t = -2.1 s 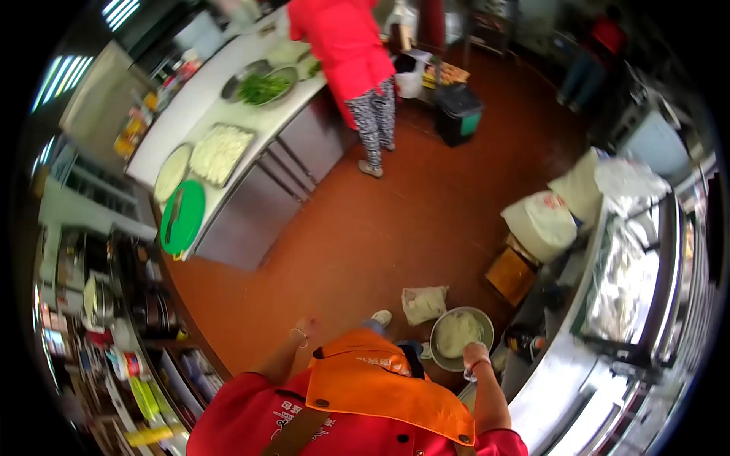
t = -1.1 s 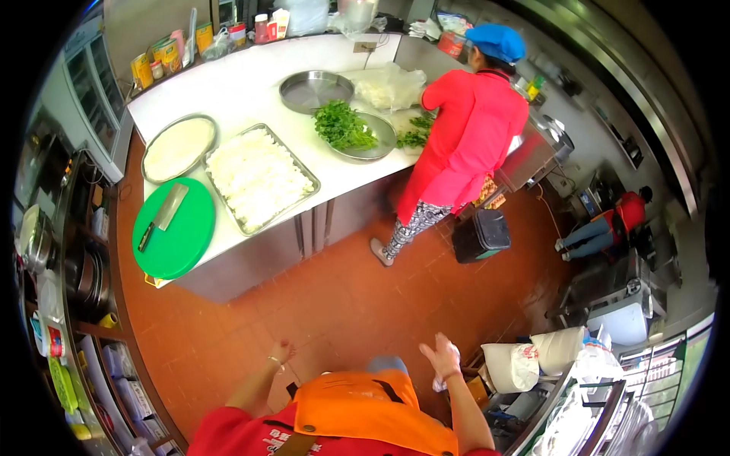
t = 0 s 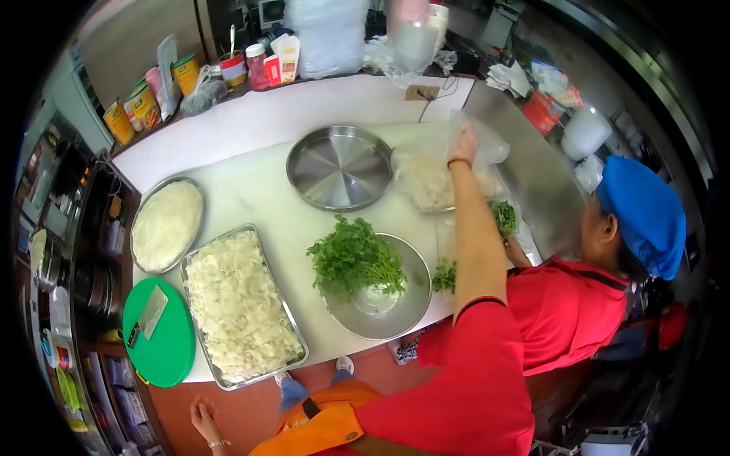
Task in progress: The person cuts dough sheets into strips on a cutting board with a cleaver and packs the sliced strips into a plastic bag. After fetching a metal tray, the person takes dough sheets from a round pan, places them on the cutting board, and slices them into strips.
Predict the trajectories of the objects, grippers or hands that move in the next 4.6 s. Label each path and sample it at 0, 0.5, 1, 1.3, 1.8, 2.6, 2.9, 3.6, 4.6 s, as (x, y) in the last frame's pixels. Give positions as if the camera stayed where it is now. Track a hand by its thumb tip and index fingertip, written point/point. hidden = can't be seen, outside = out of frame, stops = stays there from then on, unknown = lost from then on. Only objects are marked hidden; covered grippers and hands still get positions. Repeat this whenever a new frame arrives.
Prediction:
clear plastic bag: (451, 157) (302, 138) (238, 267) (195, 280) (183, 295) (186, 248) (197, 232) (275, 257) (286, 286)
left hand: (201, 404)/(200, 398) (185, 222)/(130, 177) (173, 182)/(174, 168) (116, 214)/(115, 202) (85, 237)/(95, 232) (105, 155)/(108, 147) (104, 157)/(112, 146) (225, 198)/(235, 184) (227, 227)/(232, 239)
right hand: (463, 125)/(462, 123) outside/(331, 10) (257, 185)/(265, 157) (483, 223)/(485, 193) (386, 361)/(407, 332) (461, 377)/(482, 373) (444, 384)/(440, 373) (326, 364)/(332, 350) (287, 371)/(290, 367)

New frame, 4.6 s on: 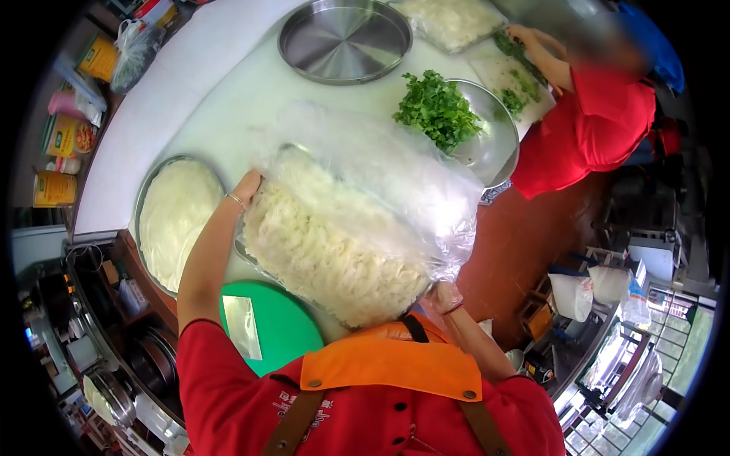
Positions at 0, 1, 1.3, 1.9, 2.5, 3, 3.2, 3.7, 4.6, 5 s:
clear plastic bag: (376, 182) (362, 167) (357, 185) (356, 198) (346, 200) (349, 220) (374, 240) (449, 278) (524, 355) (512, 376)
metal tray of sliced dough strips: (336, 242) (356, 219) (356, 217) (356, 217) (361, 214) (368, 243) (397, 270) (474, 316) (538, 368) (522, 385)
left hand: (263, 166)/(276, 175) (251, 197)/(259, 196) (238, 222)/(237, 210) (252, 267)/(255, 265) (254, 214)/(258, 215) (260, 217)/(261, 215) (300, 226)/(293, 225) (441, 275)/(426, 263) (581, 343)/(576, 343) (578, 373)/(574, 369)
right hand: (419, 271)/(415, 265) (443, 254)/(441, 251) (469, 267)/(477, 252) (435, 284)/(435, 276) (443, 231)/(446, 222) (454, 274)/(460, 267) (473, 311)/(477, 305) (511, 372)/(508, 371) (527, 425)/(527, 423) (506, 433)/(506, 430)

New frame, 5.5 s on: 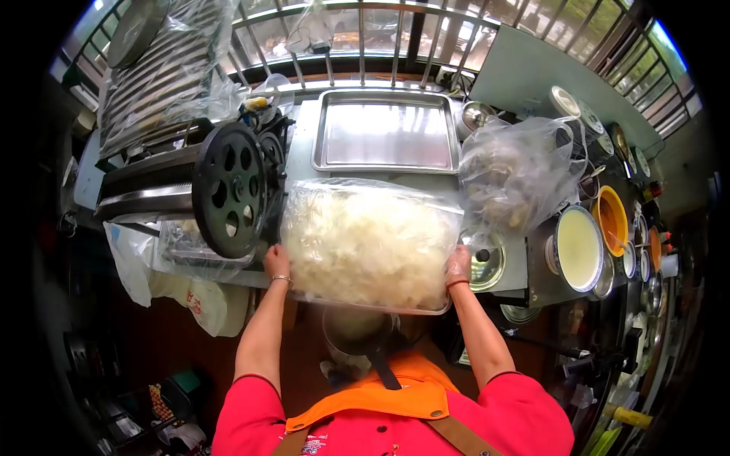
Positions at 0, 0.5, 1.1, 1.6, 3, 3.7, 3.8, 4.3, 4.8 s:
clear plastic bag: (371, 243) (368, 235) (353, 246) (353, 246) (353, 246) (353, 246) (353, 246) hidden hidden
metal tray of sliced dough strips: (371, 247) (366, 239) (352, 249) (352, 249) (352, 249) (352, 249) (352, 249) hidden hidden
empty rectangular metal tray: (386, 131) (386, 131) (384, 132) (382, 129) (401, 221) (394, 443) outside outside outside
left hand: (276, 243)/(279, 251) (287, 256)/(279, 246) (305, 390)/(303, 386) (309, 404)/(309, 403) (269, 392)/(271, 389) (300, 427)/(316, 414) outside/(366, 446) outside outside
right hand: (451, 250)/(451, 249) (436, 200)/(436, 202) (409, 167)/(410, 168) (413, 164)/(413, 168) (436, 290)/(438, 285) outside outside outside outside

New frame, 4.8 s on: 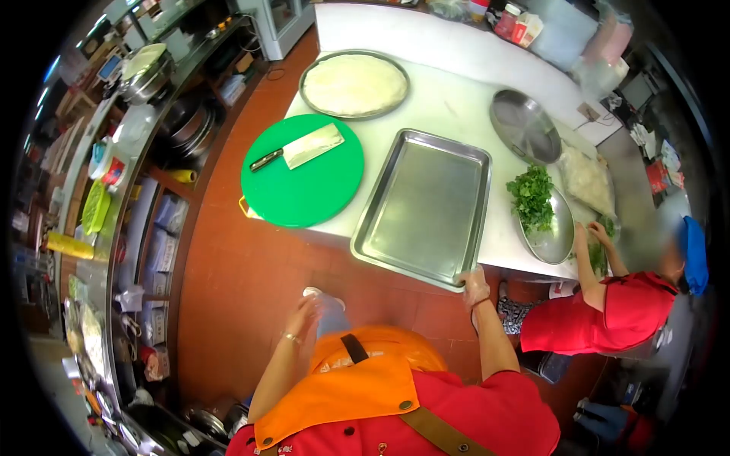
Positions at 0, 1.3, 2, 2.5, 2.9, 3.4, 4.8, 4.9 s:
empty rectangular metal tray: (424, 209) (429, 186) stops
cleaver with black handle: (306, 147) (303, 145) (325, 157) (332, 163) (334, 169) stops
left hand: (311, 300)/(315, 296) (75, 127)/(72, 118) (182, 117)/(188, 109) (257, 77)/(266, 71) (341, 55)/(349, 49) (388, 66)/(390, 66) (386, 71)/(389, 69) (377, 75)/(385, 71)
right hand: (457, 280)/(459, 273) (261, 154)/(268, 151) (285, 172)/(304, 165) (294, 172)/(311, 166) (281, 159)/(287, 160) (264, 129)/(264, 132) (277, 162)/(284, 166) (283, 167)/(292, 173)

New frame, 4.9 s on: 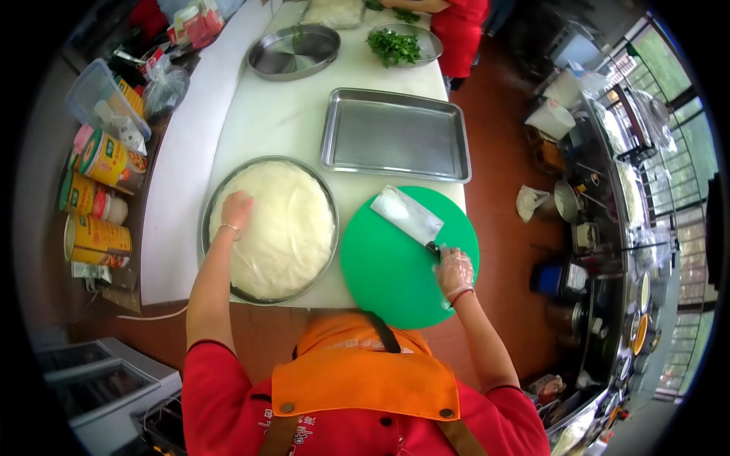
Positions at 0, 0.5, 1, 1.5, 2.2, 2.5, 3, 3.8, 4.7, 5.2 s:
cleaver with black handle: (412, 218) (413, 204) (410, 197) stops
left hand: (253, 201)/(242, 193) (253, 210)/(245, 204) (237, 182)/(234, 185) (235, 180)/(233, 180) (244, 179)/(241, 179) (248, 177)/(246, 176) (246, 179)/(241, 181) (244, 177)/(241, 177) (272, 190)/(268, 187) (235, 227)/(231, 216)
right hand: (443, 263)/(445, 252) (443, 233)/(444, 220) (432, 234)/(434, 218) (395, 238)/(393, 226) (383, 249)/(384, 240) (382, 243)/(382, 237) (382, 238)/(384, 237) (383, 240)/(385, 237) (265, 183)/(268, 192) (288, 177)/(287, 184)

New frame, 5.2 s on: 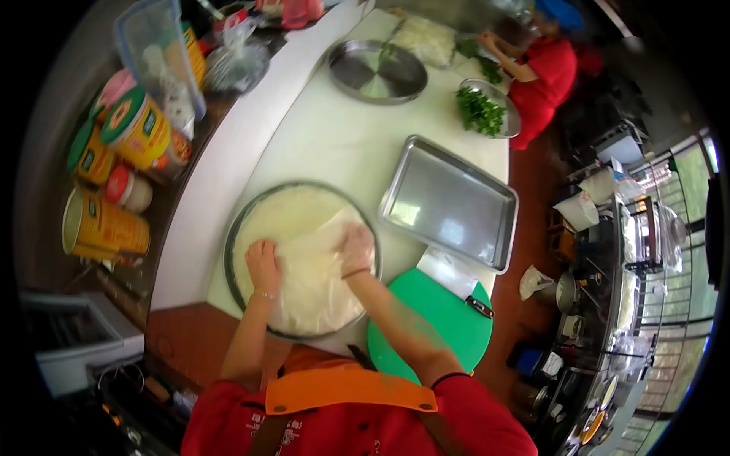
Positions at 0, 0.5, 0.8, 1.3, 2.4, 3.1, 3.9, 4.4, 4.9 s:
thin white dough sheet: (314, 274) (332, 284) (327, 283) (332, 284) (452, 347) (434, 332) (420, 328) stops
left hand: (274, 257)/(275, 245) (304, 323)/(306, 319) (329, 346)/(330, 343) (291, 305)/(284, 299) (409, 333)/(409, 330) (399, 315)/(395, 308) (301, 195)/(298, 193) (308, 191)/(302, 191) (306, 190)/(299, 189)
right hand: (348, 224)/(346, 232) (375, 257)/(373, 261) (387, 253)/(389, 247) (355, 223)/(355, 218) (521, 345)/(519, 341) (487, 334)/(490, 330) (464, 326)/(465, 327) (439, 327)/(437, 325) (429, 330)/(429, 331)

